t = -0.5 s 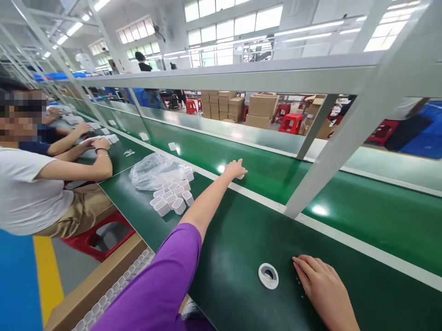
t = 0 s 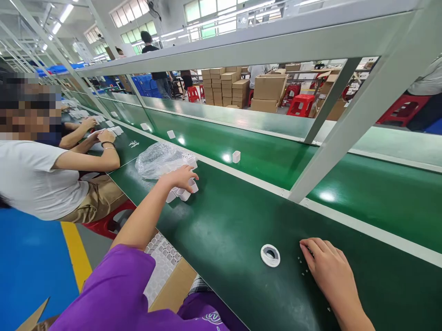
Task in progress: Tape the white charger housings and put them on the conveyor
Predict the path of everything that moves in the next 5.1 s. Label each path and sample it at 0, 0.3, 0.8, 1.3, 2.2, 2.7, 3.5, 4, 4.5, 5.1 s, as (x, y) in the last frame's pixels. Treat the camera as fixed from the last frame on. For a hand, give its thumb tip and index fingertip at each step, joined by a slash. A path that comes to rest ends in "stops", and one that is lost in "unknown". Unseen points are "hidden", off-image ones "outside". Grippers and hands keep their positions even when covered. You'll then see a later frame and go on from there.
white charger housing: (191, 186) (212, 181) (283, 257) (280, 262) (279, 258) (278, 261) (274, 235) (275, 239) (273, 240) (268, 237)
left hand: (193, 191)/(196, 182) (212, 183)/(210, 182) (278, 242)/(295, 243) (276, 245)/(292, 245) (275, 243)/(289, 244) (277, 248)/(289, 245) (282, 241)/(284, 231) (284, 258)/(284, 228) (285, 260)/(285, 228) (279, 250)/(282, 226)
right hand: (303, 242)/(300, 243) (301, 241)/(298, 243) (303, 247)/(300, 243) (296, 246)/(292, 242) (294, 246)/(289, 246) (294, 247)/(288, 245) (303, 242)/(297, 242) (300, 243)/(293, 242) (301, 244)/(291, 241) (293, 244)/(285, 236)

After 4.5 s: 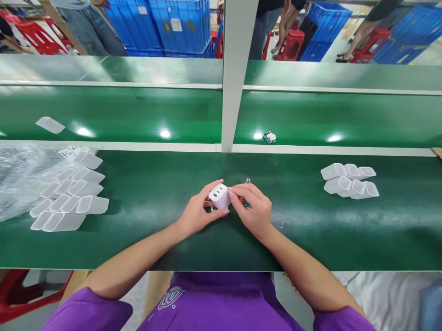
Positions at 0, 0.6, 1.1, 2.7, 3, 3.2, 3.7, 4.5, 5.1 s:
white charger housing: (220, 196) (214, 195) (210, 203) (155, 122) (86, 116) stops
white charger housing: (93, 205) (93, 205) (93, 205) (93, 205) (93, 205) (93, 205) (96, 206) (224, 194) (223, 190)
left hand: (227, 210)/(223, 182) (222, 205)/(219, 182) (217, 197)/(216, 191) (171, 126)/(158, 116) unknown
right hand: (233, 191)/(226, 193) (228, 195)/(220, 192) (219, 200)/(217, 197) (257, 179)/(250, 181) (255, 181)/(251, 184) (252, 182)/(251, 187) (251, 180)/(252, 183) (241, 190)/(239, 191) (235, 189)/(232, 189)

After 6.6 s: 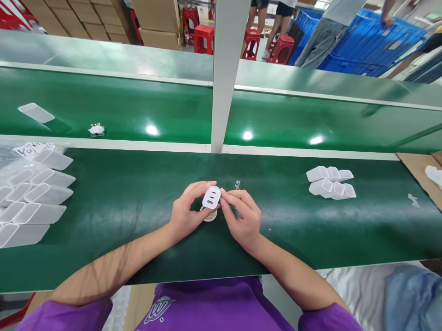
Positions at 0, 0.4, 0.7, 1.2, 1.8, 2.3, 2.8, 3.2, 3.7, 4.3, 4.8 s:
white charger housing: (212, 198) (210, 194) (212, 192) (214, 195) (213, 198) (195, 186) (191, 187) (193, 188) (200, 205) stops
left hand: (215, 205)/(212, 186) (215, 202)/(213, 179) (217, 202)/(214, 179) (220, 206)/(214, 182) (222, 209)/(211, 188) (202, 189)/(201, 174) (199, 189)/(200, 175) (198, 188)/(200, 177) (207, 200)/(211, 195) (210, 205)/(214, 197) (210, 206)/(212, 199)
right hand: (224, 200)/(216, 192) (225, 196)/(218, 191) (227, 191)/(221, 190) (228, 192)/(220, 191) (226, 195)/(217, 194) (208, 211)/(203, 184) (206, 212)/(197, 189) (209, 212)/(199, 190) (213, 207)/(206, 195) (212, 209)/(206, 204) (211, 208)/(206, 206)

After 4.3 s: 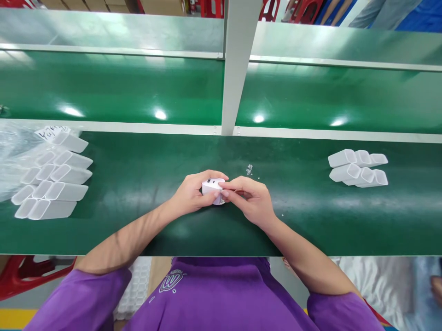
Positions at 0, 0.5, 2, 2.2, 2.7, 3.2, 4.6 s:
white charger housing: (213, 190) (214, 189) (217, 190) (216, 186) (158, 112) (143, 99) (49, 89)
white charger housing: (75, 161) (75, 161) (75, 161) (75, 161) (75, 161) (75, 161) (163, 147)
left hand: (221, 189)/(225, 181) (221, 190)/(223, 182) (221, 185)/(221, 180) (220, 183)/(221, 177) (163, 119)/(156, 108) (145, 100)/(131, 88) (145, 135)/(161, 139)
right hand: (223, 192)/(217, 187) (222, 192)/(217, 190) (223, 188)/(218, 186) (222, 185)/(217, 183) (258, 164)/(250, 162) (255, 166)/(251, 168) (239, 174)/(237, 176)

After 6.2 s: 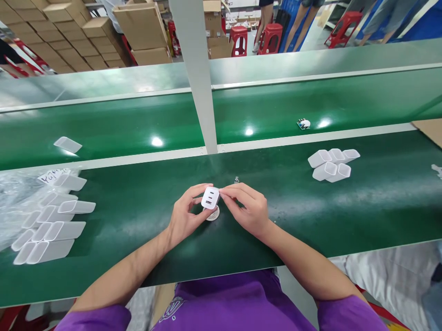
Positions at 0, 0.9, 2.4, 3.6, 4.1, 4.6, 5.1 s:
white charger housing: (211, 198) (186, 190) (197, 197) (197, 213) (189, 198) (197, 202) (204, 208)
white tape roll: (212, 213) (212, 213) (212, 213) hidden (211, 212) (224, 198) (223, 206)
left hand: (215, 208)/(210, 188) (191, 191)/(190, 180) (202, 202)/(202, 191) (207, 213)/(207, 208) (197, 193)/(198, 191) (204, 195)/(203, 193) (210, 203)/(210, 199)
right hand: (224, 192)/(218, 194) (200, 233)/(196, 189) unknown

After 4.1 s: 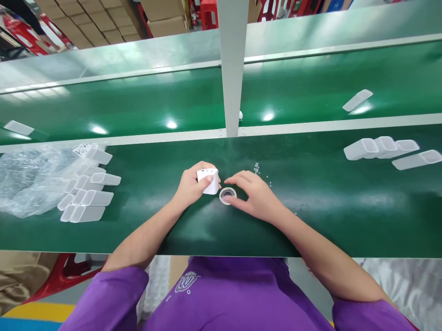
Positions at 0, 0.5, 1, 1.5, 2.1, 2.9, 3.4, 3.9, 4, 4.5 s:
white charger housing: (209, 180) (215, 185) (222, 191) (223, 191) (225, 190) (223, 190) (224, 186) (175, 125) (173, 114) (176, 114)
white tape roll: (228, 196) (243, 183) (242, 192) (243, 194) (243, 194) (243, 188) (240, 188) (230, 196) (229, 197) (237, 195)
left hand: (218, 175)/(217, 174) (224, 178)/(221, 176) (230, 187)/(229, 184) (226, 189)/(228, 181) (229, 190)/(228, 185) (227, 182)/(226, 178) (227, 184)/(226, 178) (179, 130)/(172, 121) (177, 121)/(170, 109) (168, 115)/(157, 106)
right hand: (225, 197)/(223, 184) (245, 166)/(231, 178) (240, 181)/(233, 182) (239, 182)/(234, 185) (238, 184)/(234, 185) (242, 177)/(235, 179) (237, 179)/(232, 179) (219, 193)/(222, 196) (225, 186)/(227, 189) (261, 163)/(256, 165)

